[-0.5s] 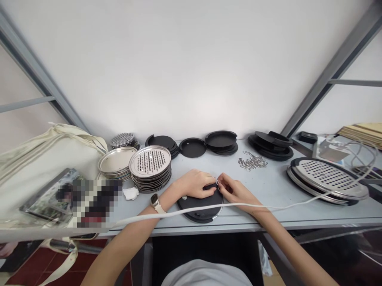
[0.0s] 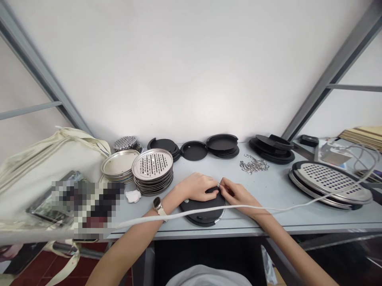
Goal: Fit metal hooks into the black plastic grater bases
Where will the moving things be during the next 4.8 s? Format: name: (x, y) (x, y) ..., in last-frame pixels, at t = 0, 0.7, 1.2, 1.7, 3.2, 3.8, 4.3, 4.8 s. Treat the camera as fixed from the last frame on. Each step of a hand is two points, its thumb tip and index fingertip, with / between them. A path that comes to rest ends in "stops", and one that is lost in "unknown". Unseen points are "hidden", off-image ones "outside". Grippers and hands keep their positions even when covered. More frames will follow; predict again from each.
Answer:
left hand: (218, 193)/(211, 191) (217, 195)/(211, 193) (218, 194)/(211, 193) (217, 194)/(210, 193) (217, 194)/(217, 189) stops

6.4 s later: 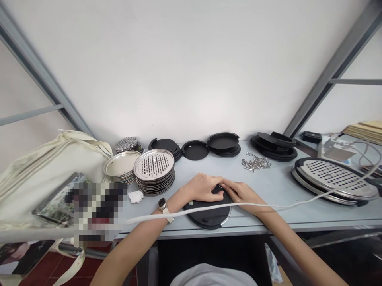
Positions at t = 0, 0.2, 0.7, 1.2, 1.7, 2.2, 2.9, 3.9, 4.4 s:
right hand: (224, 186)/(218, 188) (224, 187)/(220, 190) (224, 187)/(224, 193) (224, 187)/(224, 193) (224, 187)/(226, 194) stops

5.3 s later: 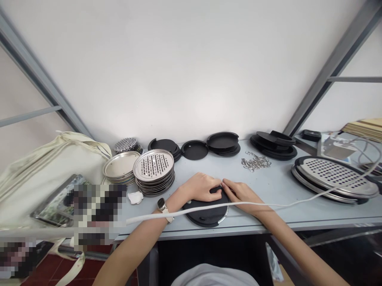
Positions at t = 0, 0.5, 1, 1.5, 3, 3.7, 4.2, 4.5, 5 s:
left hand: (220, 191)/(216, 190) (220, 192)/(217, 192) (220, 192)/(218, 192) (221, 192)/(216, 191) (218, 184)/(212, 184) (221, 190)/(215, 189) stops

